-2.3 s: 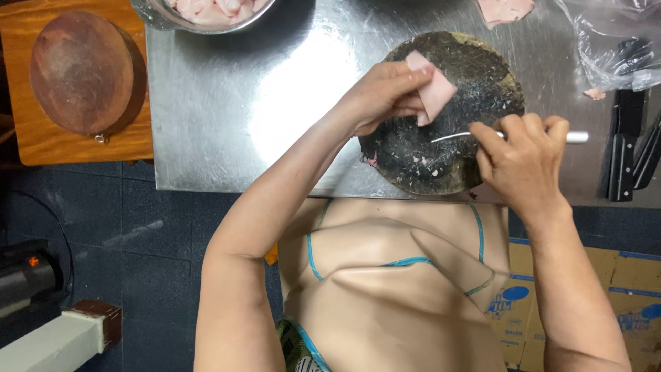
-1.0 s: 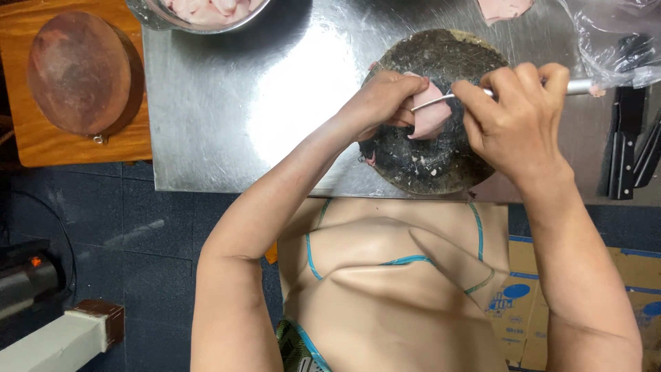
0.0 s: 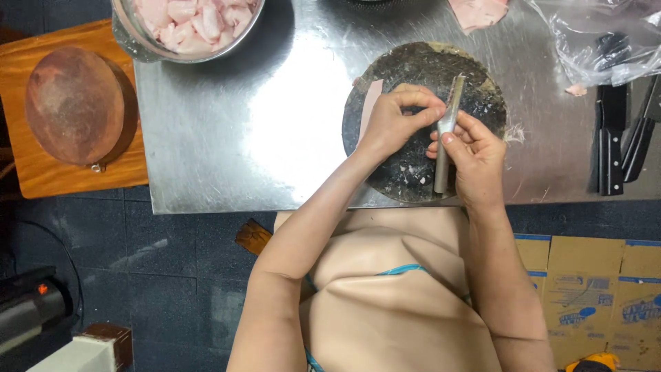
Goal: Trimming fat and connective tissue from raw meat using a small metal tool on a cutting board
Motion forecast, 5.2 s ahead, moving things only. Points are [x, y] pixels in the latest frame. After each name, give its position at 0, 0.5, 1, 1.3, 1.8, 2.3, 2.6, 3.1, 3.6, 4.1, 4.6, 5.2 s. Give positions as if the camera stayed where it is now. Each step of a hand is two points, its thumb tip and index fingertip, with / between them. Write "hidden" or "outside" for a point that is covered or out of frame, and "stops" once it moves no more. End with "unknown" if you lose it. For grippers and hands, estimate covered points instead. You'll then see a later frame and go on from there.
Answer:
small metal scraping tool: [446, 132] [440, 142] [434, 170] [449, 209] [452, 206] [467, 188] [461, 167] [477, 169] [462, 167] [499, 186] [482, 173] [485, 148]
narrow piece of pink pork skin: [370, 110] [370, 110] [370, 110] [370, 110] [370, 110] [370, 110] [370, 110] [370, 110] [370, 110] [373, 117] [405, 132] [422, 151]
left hand: [441, 114]/[441, 103] [438, 118]/[438, 108] [440, 102]/[439, 92] [478, 76]/[482, 75] [465, 103]/[470, 88] [293, 118]/[284, 129] [311, 154]/[310, 131] [194, 230]/[199, 204] [221, 184]/[229, 152] [382, 112]/[356, 109] [404, 119]/[410, 117] [416, 135]/[409, 143]
right hand: [445, 134]/[452, 109] [437, 144]/[440, 122] [433, 173]/[432, 151] [447, 209]/[446, 195] [451, 206]/[450, 191] [467, 185]/[467, 169] [463, 166]/[463, 149] [475, 167]/[476, 149] [463, 163]/[460, 145] [492, 190]/[504, 167] [482, 176]/[474, 161] [466, 147]/[448, 142]

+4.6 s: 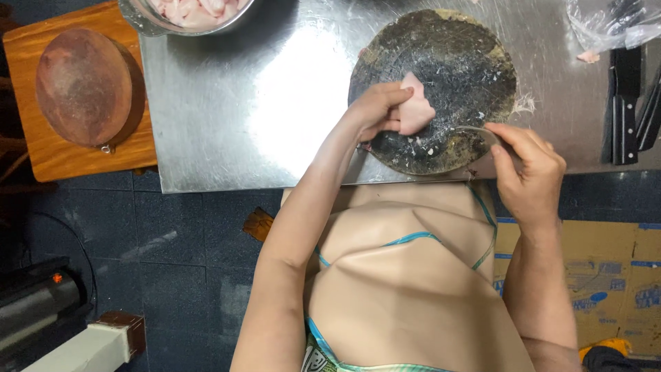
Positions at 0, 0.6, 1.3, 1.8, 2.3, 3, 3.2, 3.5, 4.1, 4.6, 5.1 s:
small metal scraping tool: [496, 141] [500, 112] [501, 135] [492, 109] [509, 136] [498, 121] [480, 109] [479, 112] [485, 110] [474, 126] [482, 110]
narrow piece of pink pork skin: [415, 105] [434, 120] [425, 106] [427, 128] [423, 122] [417, 114] [416, 122] [419, 127] [426, 126] [424, 120] [425, 114]
left hand: [414, 92]/[420, 92] [427, 105]/[420, 112] [425, 89]/[431, 89] [436, 108]/[427, 112] [431, 102]/[415, 105] [426, 98]/[421, 114] [425, 90]/[415, 123] [425, 91]/[423, 117] [423, 100]/[426, 112] [423, 91]/[424, 105] [432, 100]/[432, 101]
right hand: [497, 143]/[487, 128] [480, 112]/[461, 108] [482, 138]/[468, 135] [473, 113]/[454, 111] [485, 140]/[468, 137] [475, 120]/[459, 122] [464, 110]/[443, 109] [461, 114]/[441, 111] [468, 110]/[448, 108] [446, 126]/[439, 126] [452, 112]/[443, 114]

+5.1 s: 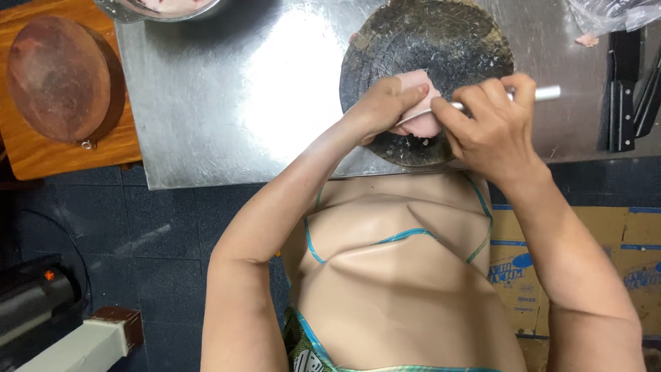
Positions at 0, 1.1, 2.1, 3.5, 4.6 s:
small metal scraping tool: [478, 101] [473, 84] [482, 82] [504, 80] [482, 96]
narrow piece of pink pork skin: [419, 104] [410, 93] [405, 94] [399, 91] [456, 128]
left hand: [426, 90]/[426, 91] [405, 87]/[421, 69] [398, 87]/[417, 69] [403, 72]/[399, 86] [445, 128]/[447, 80]
right hand: [447, 104]/[437, 106] [439, 88]/[427, 93] [459, 90]/[436, 93] [465, 93]/[450, 99] [469, 112]/[477, 116]

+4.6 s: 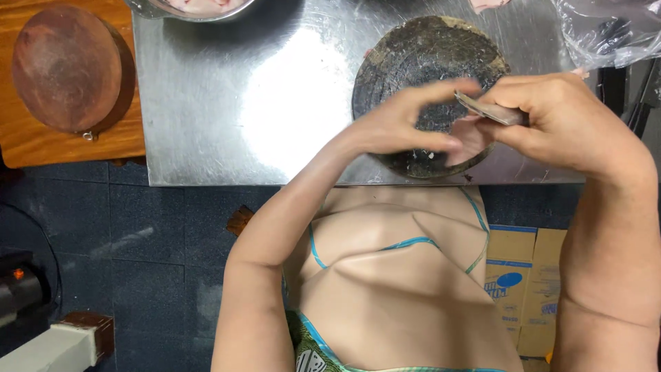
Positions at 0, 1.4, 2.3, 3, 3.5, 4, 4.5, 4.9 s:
small metal scraping tool: [494, 112] [498, 130] [504, 103] [495, 95] [495, 117] [527, 137] outside outside
narrow piece of pink pork skin: [467, 139] [424, 85] [429, 97] [428, 89] [415, 71] outside outside outside
left hand: [456, 139]/[460, 95] [424, 57]/[442, 64] [440, 71]/[437, 102] [432, 65]/[433, 84] [435, 52]/[425, 79] unknown
right hand: [481, 125]/[487, 129] [474, 133]/[462, 128] [473, 104]/[459, 103] [473, 97]/[453, 99] [472, 122]/[463, 119] [505, 130]/[519, 114] [499, 9]/[504, 3] outside

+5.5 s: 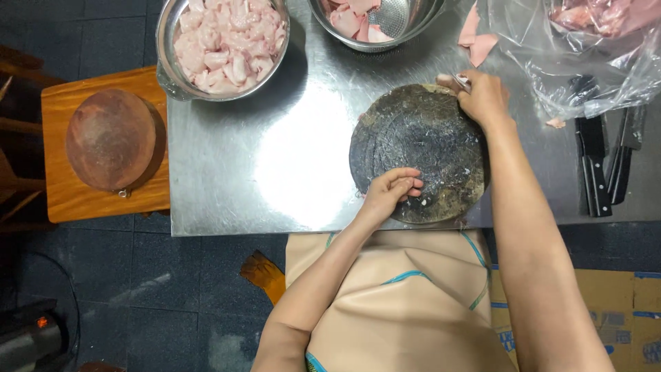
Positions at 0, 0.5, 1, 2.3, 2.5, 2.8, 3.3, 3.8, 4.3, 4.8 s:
small metal scraping tool: [463, 83] [483, 74] [497, 115] [473, 138] [470, 138] [477, 137] [473, 154] [481, 133] [480, 143] [484, 130]
broad piece of pink pork skin with dark marks: [450, 83] [447, 106] [408, 131] [410, 160] [412, 159] [418, 162] [413, 154] [419, 153] [412, 151] [416, 144]
left hand: [410, 180]/[418, 174] [402, 134]/[403, 119] [405, 114]/[416, 111] [424, 134]/[436, 149] [425, 131]/[428, 144] [427, 136]/[428, 149] [421, 127]/[422, 138] [426, 124]/[424, 138] [421, 116]/[409, 130] [425, 108]/[416, 124]
right hand: [460, 90]/[458, 81] [466, 101]/[494, 98] [461, 138]/[465, 110] [459, 142]/[437, 139] [452, 137]/[431, 137] [455, 138]/[439, 138] [462, 149]/[441, 149] [464, 136]/[449, 132] [463, 144]/[449, 135] [463, 130]/[449, 124]

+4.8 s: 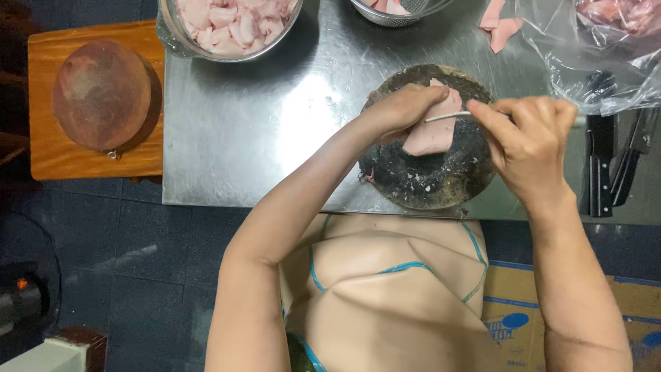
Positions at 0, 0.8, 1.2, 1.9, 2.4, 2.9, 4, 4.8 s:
small metal scraping tool: [504, 117] [497, 132] [497, 122] [490, 132] [499, 106] [496, 127] [499, 128] [491, 144]
broad piece of pink pork skin with dark marks: [435, 123] [435, 127] [431, 133] [432, 114] [438, 115] [426, 131] [422, 124] [413, 137]
left hand: [444, 89]/[432, 106] [440, 113]/[418, 123] [433, 109]/[429, 117] [428, 88]/[429, 108] [440, 95]/[443, 106] [428, 117]/[433, 124] [430, 114]/[417, 116] [418, 126]/[435, 137]
right hand: [482, 115]/[469, 107] [486, 129]/[459, 127] [475, 119]/[462, 111] [476, 130]/[456, 123] [483, 105]/[459, 103] [481, 127]/[452, 128] [480, 129]/[458, 132] [465, 146]/[457, 147]

